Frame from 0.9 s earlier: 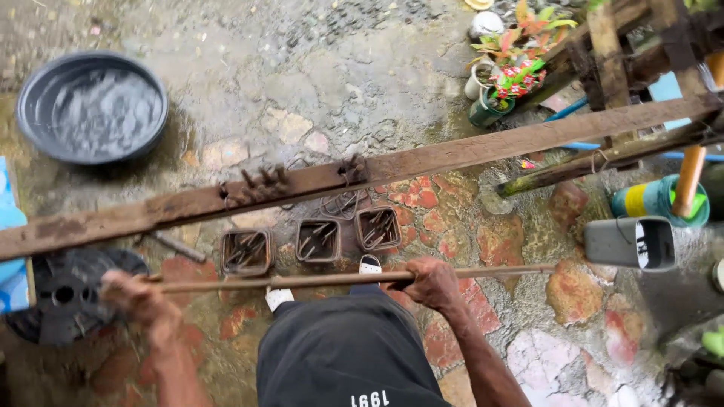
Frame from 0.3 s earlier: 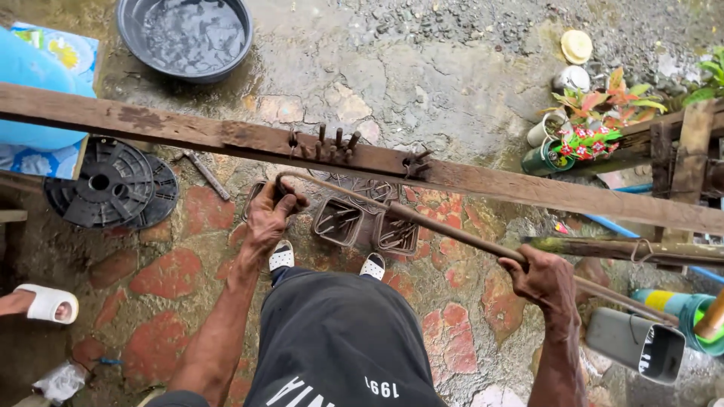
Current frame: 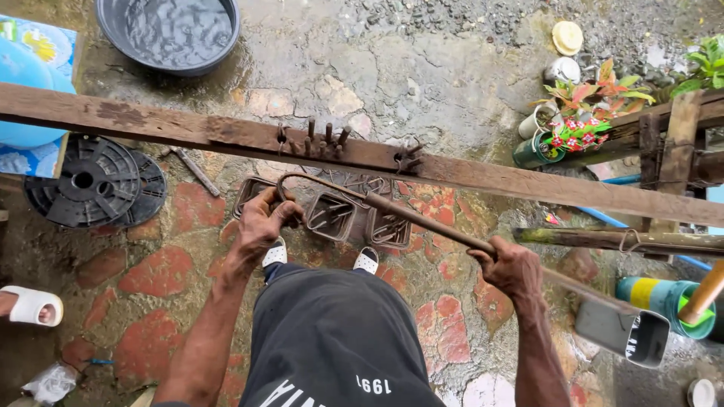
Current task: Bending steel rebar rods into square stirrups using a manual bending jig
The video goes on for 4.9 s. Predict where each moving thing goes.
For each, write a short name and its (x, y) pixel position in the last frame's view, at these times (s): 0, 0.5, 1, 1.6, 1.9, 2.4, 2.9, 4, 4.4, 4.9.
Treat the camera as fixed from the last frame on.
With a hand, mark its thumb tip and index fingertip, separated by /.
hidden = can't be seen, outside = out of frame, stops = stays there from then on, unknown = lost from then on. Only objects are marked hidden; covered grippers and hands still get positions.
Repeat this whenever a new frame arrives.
steel rebar rod with hooked end: (328, 184) (373, 150) (380, 141) (386, 146) (382, 144) (380, 150) (384, 152) (374, 148) (384, 147) (383, 150)
rusty metal bending pipe: (432, 225) (482, 186) (478, 163) (488, 162) (519, 173) (496, 174) (495, 172) (485, 174) (459, 164) (463, 167)
left hand: (299, 205)/(297, 198) (351, 177)/(348, 176) (354, 168)/(348, 166) (364, 169)/(359, 168) (330, 159)/(327, 160) (345, 168)/(343, 170) (347, 169)/(342, 174) (333, 180)/(329, 183) (326, 155)/(361, 129) (343, 150)/(336, 146)
right hand: (473, 252)/(492, 255) (516, 213)/(549, 216) (517, 177)/(545, 184) (537, 169)/(560, 180) (561, 191)/(588, 197) (536, 191)/(561, 180) (537, 188)/(545, 178) (539, 199)/(557, 179) (449, 175)/(462, 142) (448, 175)/(464, 155)

